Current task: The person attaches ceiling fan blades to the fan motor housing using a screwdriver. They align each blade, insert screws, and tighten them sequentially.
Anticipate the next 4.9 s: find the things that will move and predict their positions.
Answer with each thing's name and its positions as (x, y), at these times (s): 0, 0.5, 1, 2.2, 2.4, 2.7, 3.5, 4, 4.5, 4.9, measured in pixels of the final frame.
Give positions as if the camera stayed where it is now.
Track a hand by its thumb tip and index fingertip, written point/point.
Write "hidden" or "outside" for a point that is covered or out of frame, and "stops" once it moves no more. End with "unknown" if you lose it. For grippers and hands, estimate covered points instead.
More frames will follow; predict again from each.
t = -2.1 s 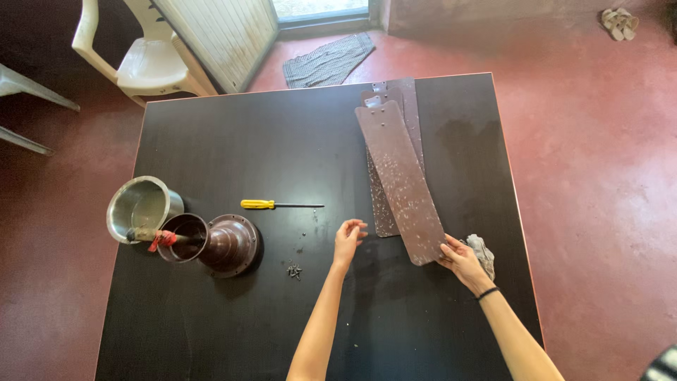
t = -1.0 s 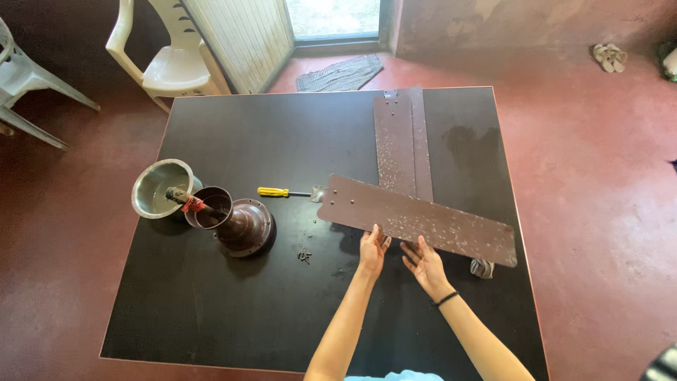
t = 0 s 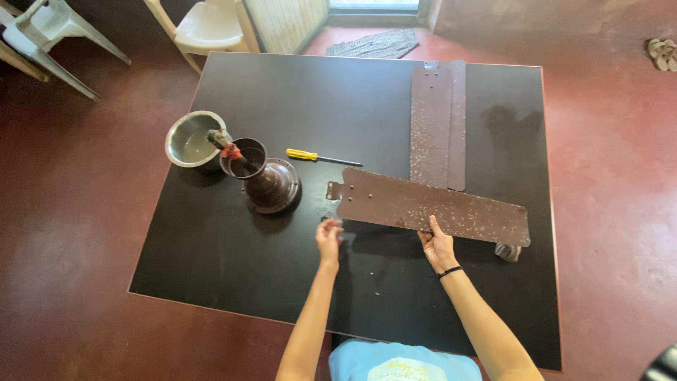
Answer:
brown speckled fan blade: (432, 208) (424, 211) (419, 217) (391, 189) stops
left hand: (335, 228)/(334, 221) (272, 180)/(252, 163) (273, 170)/(255, 162) (274, 178)/(265, 173) stops
right hand: (432, 218)/(430, 220) (425, 219)/(425, 218) (420, 225)/(419, 225) (392, 194)/(391, 198) stops

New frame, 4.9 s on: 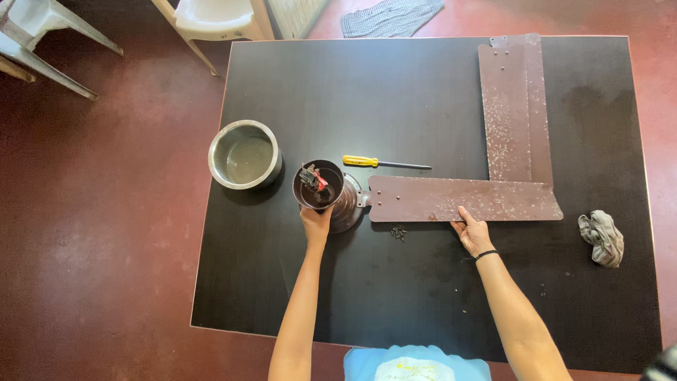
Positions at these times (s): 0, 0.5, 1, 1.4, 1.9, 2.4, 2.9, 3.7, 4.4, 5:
small dark screw: hidden hidden hidden hidden hidden hidden (396, 230) (364, 191) stops
left hand: (333, 201)/(321, 196) (333, 201)/(320, 195) (333, 202)/(322, 195) (335, 202)/(317, 193) (334, 225)/(323, 221) (353, 250)/(351, 244) (361, 242)/(361, 240) (387, 219)/(392, 221) stops
right hand: (460, 205)/(459, 205) (461, 205)/(460, 205) (460, 205)/(459, 205) (467, 204)/(459, 205) (443, 227)/(434, 229) (407, 238)/(400, 230) (402, 233)/(400, 228) (366, 191)/(368, 179) (363, 193)/(362, 178) (362, 196)/(361, 192)

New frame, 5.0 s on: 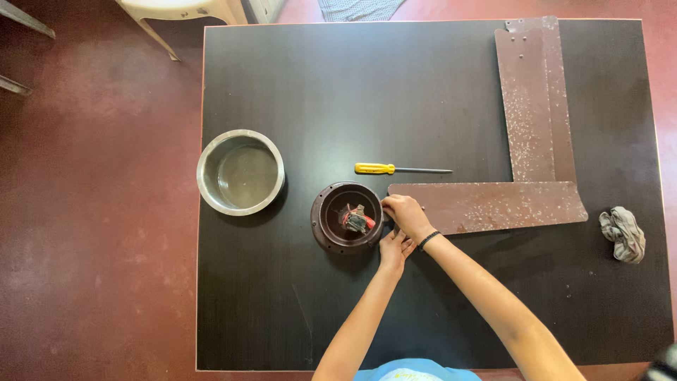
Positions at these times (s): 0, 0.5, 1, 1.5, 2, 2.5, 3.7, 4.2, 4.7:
yellow-handled screwdriver: (401, 169) (401, 169) (401, 169) (401, 169) (401, 169) (402, 170) (422, 161) (462, 206) (433, 214)
left hand: (403, 227)/(408, 227) (395, 231)/(401, 232) (396, 229)/(403, 229) (396, 230)/(403, 229) (396, 231)/(402, 228) (400, 236)/(404, 236) (417, 231)/(413, 214) (458, 222)/(453, 212) (412, 201)/(406, 183)
right hand: (384, 209)/(382, 205) (382, 208)/(381, 206) (380, 211)/(379, 203) (381, 210)/(381, 205) (381, 210)/(382, 205) (378, 178)/(378, 161) (430, 170)/(433, 151) (479, 226)/(494, 186) (432, 216)/(453, 197)

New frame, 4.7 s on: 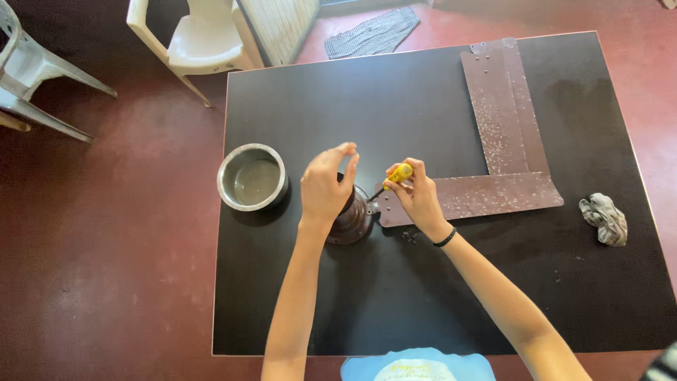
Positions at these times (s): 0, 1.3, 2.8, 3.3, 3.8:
yellow-handled screwdriver: (390, 182) (373, 180) (387, 181) hidden hidden
left hand: (355, 156)/(351, 144) (347, 157)/(344, 156) (378, 174)/(380, 166) (382, 178)/(380, 168) (372, 183)/(376, 178)
right hand: (387, 181)/(400, 164) (367, 177)/(382, 161) (381, 181)/(380, 168) (379, 184)/(383, 171) (376, 191)/(378, 177)

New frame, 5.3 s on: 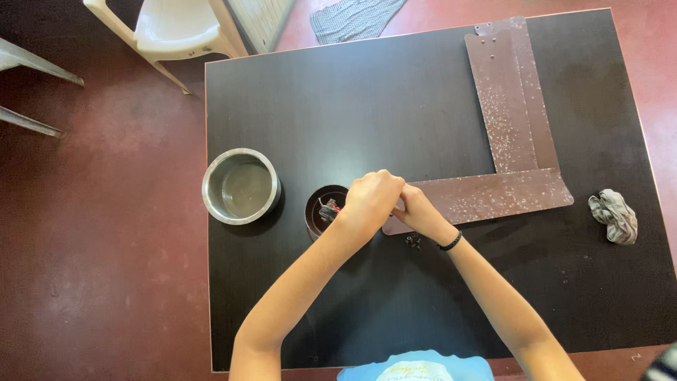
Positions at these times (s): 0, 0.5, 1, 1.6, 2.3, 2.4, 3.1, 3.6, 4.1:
left hand: (384, 199)/(389, 194) (386, 199)/(389, 190) (384, 200)/(388, 194) (386, 204)/(390, 196) (380, 202)/(387, 195) (382, 200)/(389, 192) (381, 202)/(387, 190) (374, 172)/(371, 168) (369, 169)/(362, 169)

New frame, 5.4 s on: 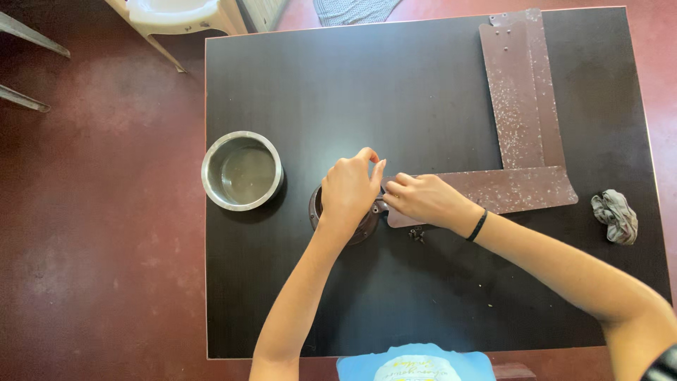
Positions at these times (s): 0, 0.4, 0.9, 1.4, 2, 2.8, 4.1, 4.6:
yellow-handled screwdriver: hidden hidden (392, 189) (398, 196) (399, 196) (394, 202) (395, 203) (392, 187)
right hand: (397, 204)/(397, 198) (396, 203)/(397, 199) (395, 197)/(394, 182) (400, 201)/(393, 194) (406, 202)/(392, 193) (392, 215)/(389, 205) (380, 214)/(386, 206) (373, 180)/(387, 193)

